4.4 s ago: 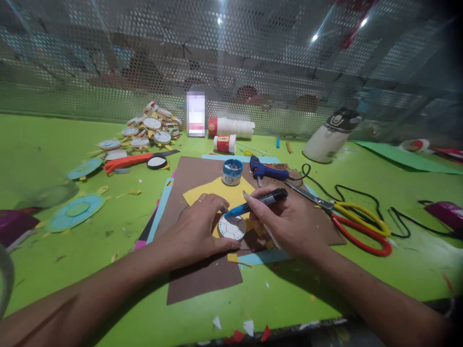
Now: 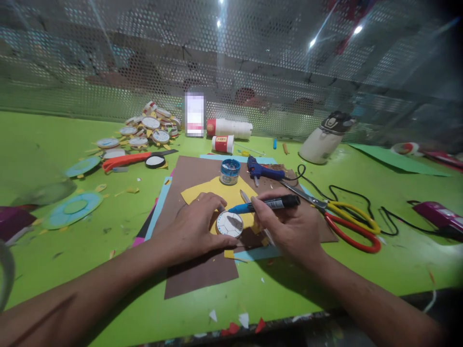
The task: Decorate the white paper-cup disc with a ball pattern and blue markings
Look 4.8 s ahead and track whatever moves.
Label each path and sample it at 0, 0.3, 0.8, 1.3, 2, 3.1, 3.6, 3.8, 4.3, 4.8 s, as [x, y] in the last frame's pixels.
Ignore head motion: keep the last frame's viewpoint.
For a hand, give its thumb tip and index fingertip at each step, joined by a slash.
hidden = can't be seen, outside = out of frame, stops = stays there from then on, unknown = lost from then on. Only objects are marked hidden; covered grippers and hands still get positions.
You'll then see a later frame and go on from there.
black marker with blue tip: [263, 205] [258, 206] [255, 205] [252, 209] [258, 206] [253, 209] [260, 206] [258, 206] [256, 204] [266, 202]
right hand: [253, 202]/[255, 205] [249, 202]/[249, 205] [245, 204]/[247, 209] [241, 210]/[241, 212] [248, 205]/[250, 208] [238, 208]/[247, 216] [246, 202]/[251, 213] [245, 202]/[250, 213] [241, 201]/[251, 216] [254, 193]/[261, 214]

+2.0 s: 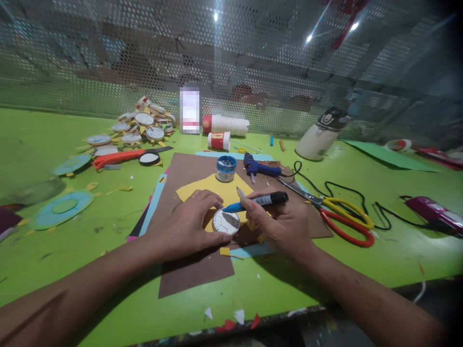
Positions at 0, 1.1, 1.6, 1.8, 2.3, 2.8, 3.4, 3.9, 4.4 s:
black marker with blue tip: [255, 202] [249, 205] [256, 203] [254, 203] [252, 200] [262, 198] [269, 193] [260, 197] [254, 199]
right hand: [245, 202]/[247, 205] [234, 204]/[243, 213] [242, 199]/[248, 209] [241, 199]/[246, 210] [237, 198]/[247, 212] [250, 190]/[258, 210] [267, 180]/[264, 191] [254, 189]/[254, 198] [245, 198]/[246, 201]

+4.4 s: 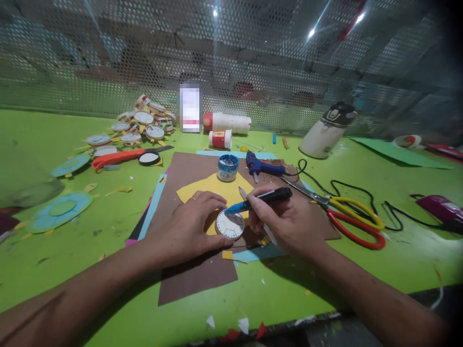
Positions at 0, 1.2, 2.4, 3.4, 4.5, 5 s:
right hand: [248, 199]/[248, 202] [240, 198]/[248, 216] [246, 198]/[249, 210] [246, 201]/[249, 212] [242, 199]/[247, 214] [245, 198]/[252, 215]

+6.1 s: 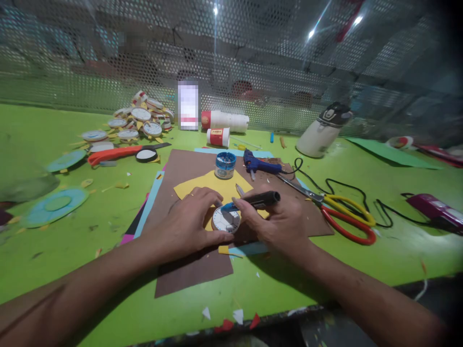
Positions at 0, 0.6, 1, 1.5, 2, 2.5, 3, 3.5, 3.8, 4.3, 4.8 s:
black marker with blue tip: [250, 202] [271, 186] [277, 172] [241, 144] [247, 137] [250, 164] [254, 197] stops
left hand: [229, 235]/[223, 211] [229, 234]/[226, 202] [226, 232]/[227, 211] [227, 232]/[229, 216] [227, 231]/[229, 213] stops
right hand: [237, 200]/[242, 210] [269, 176]/[265, 180] [281, 166]/[271, 170] [234, 142]/[237, 146] [241, 135]/[243, 139] unknown

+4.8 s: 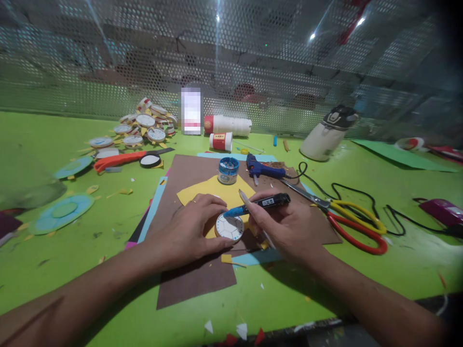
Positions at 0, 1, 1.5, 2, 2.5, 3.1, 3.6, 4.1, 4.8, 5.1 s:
black marker with blue tip: [256, 206] [256, 212] [260, 207] [257, 207] [263, 205] [272, 204] [261, 207] [261, 205] [256, 211] [257, 211]
right hand: [246, 205]/[249, 207] [244, 212]/[249, 215] [248, 205]/[255, 214] [246, 207]/[252, 214] [252, 201]/[258, 213] [263, 195]/[262, 197] [251, 206]/[250, 207] [253, 204]/[254, 208] [247, 211]/[247, 214] [246, 210]/[248, 214]

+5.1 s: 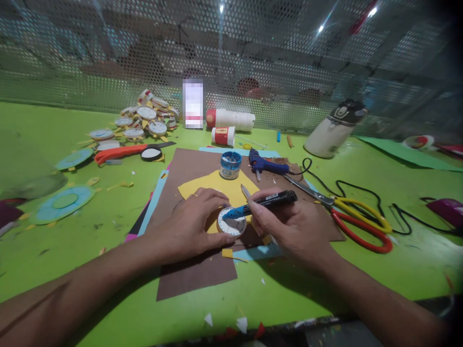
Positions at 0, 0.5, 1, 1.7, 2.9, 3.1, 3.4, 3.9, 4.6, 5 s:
black marker with blue tip: [260, 205] [258, 206] [264, 203] [259, 205] [262, 203] [261, 203] [259, 204] [258, 206] [271, 201] [275, 200]
right hand: [249, 204]/[250, 208] [246, 207]/[249, 213] [253, 202]/[256, 208] [247, 205]/[249, 211] [248, 197]/[255, 216] [248, 198]/[254, 215] [246, 201]/[251, 212] [244, 202]/[251, 216] [261, 192]/[266, 209] [265, 194]/[260, 196]

